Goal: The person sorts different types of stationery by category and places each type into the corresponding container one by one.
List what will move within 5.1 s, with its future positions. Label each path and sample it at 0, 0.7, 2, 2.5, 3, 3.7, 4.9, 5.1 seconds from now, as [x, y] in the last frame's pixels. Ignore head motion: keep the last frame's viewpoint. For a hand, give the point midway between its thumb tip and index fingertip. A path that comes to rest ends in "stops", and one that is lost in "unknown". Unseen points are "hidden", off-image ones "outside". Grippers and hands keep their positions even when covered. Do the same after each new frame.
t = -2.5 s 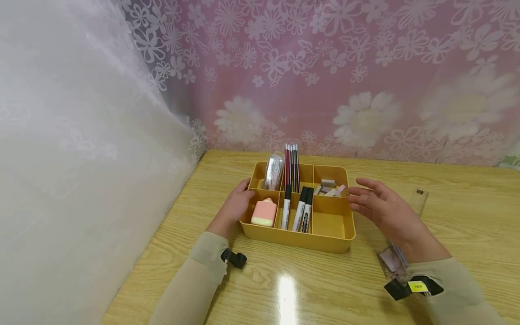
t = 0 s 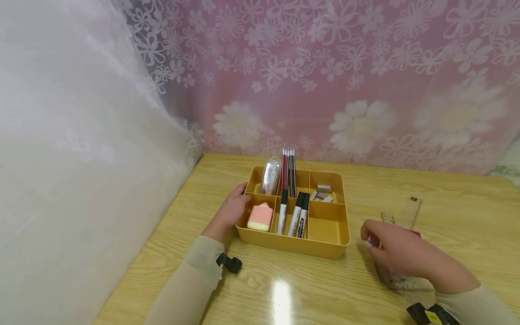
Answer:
small lilac eraser: [370, 244] [353, 204] [331, 198] stops
clear purple-tinted set square: [398, 260] [398, 260] [398, 260] [398, 260] [398, 263] [392, 252] [327, 220] [323, 219]
right hand: [369, 246] [356, 200] [365, 194] [391, 238] [391, 243] [387, 228] [337, 206] [331, 208]

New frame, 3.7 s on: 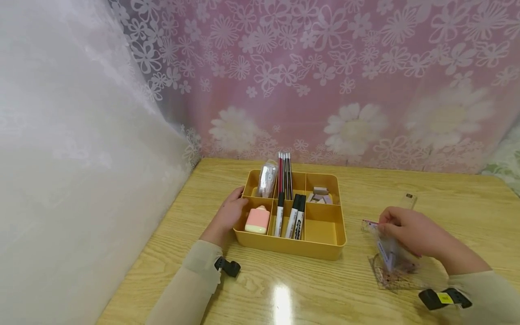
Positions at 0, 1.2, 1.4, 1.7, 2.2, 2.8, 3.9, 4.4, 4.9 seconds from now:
clear purple-tinted set square: [387, 250] [323, 221] [319, 219] stops
right hand: [382, 227] [332, 207] [327, 209] [326, 208] [330, 205] [361, 203] [378, 231] [377, 229] [371, 199]

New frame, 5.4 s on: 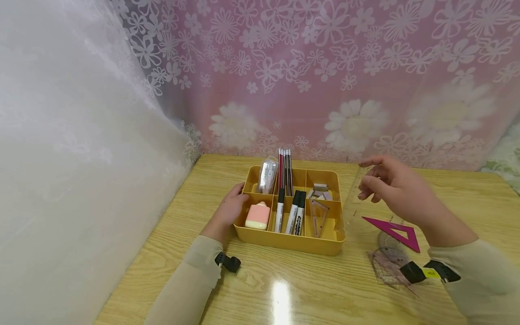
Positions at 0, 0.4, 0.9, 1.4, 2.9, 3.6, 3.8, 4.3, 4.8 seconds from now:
clear straight ruler: [357, 196] [336, 210] [333, 213] stops
clear ruler with a dark label: [408, 201] [408, 201] [408, 201] [408, 201] hidden hidden [387, 198] [373, 182] [338, 196]
right hand: [363, 173] [342, 189] [340, 193] [356, 188] unknown

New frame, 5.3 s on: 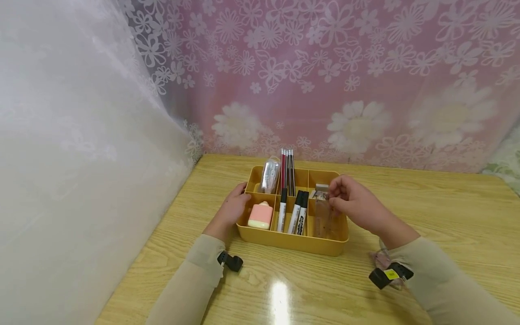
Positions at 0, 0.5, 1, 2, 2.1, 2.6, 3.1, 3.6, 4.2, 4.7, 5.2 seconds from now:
magenta set square: [396, 233] [396, 233] [396, 233] [384, 227] [383, 226] [380, 222] [381, 216] [384, 203] [349, 196] [327, 206] [316, 224]
right hand: [334, 196] [340, 190] [366, 193] [394, 234] [395, 233] [393, 231] [394, 225] [392, 204] [353, 184] [330, 194] [341, 192]

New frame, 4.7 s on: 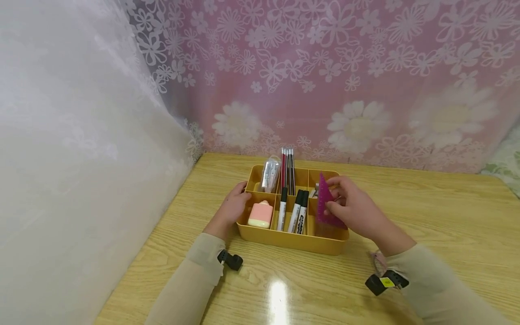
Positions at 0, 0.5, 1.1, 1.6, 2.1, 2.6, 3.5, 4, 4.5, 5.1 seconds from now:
magenta set square: [327, 206] [316, 223] stops
clear pink-tinted set square: [379, 261] [379, 261] [379, 261] [379, 261] [395, 269] [393, 263] [356, 205] [335, 214] [332, 221] [331, 224]
right hand: [330, 194] [341, 191] [374, 213] [390, 247] [397, 261] [390, 253] [366, 200] [344, 202] [342, 206] [367, 212]

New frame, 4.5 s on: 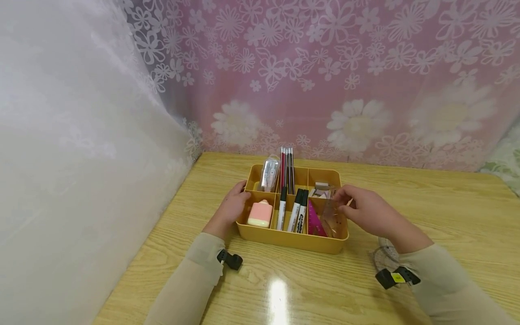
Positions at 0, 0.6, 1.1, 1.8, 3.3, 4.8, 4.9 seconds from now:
clear grey protractor: [388, 246] [388, 246] [388, 246] [387, 239] [356, 207] [329, 217] [329, 217]
right hand: [341, 205] [367, 211] [388, 227] [385, 232] [370, 195] [378, 245] [379, 253]

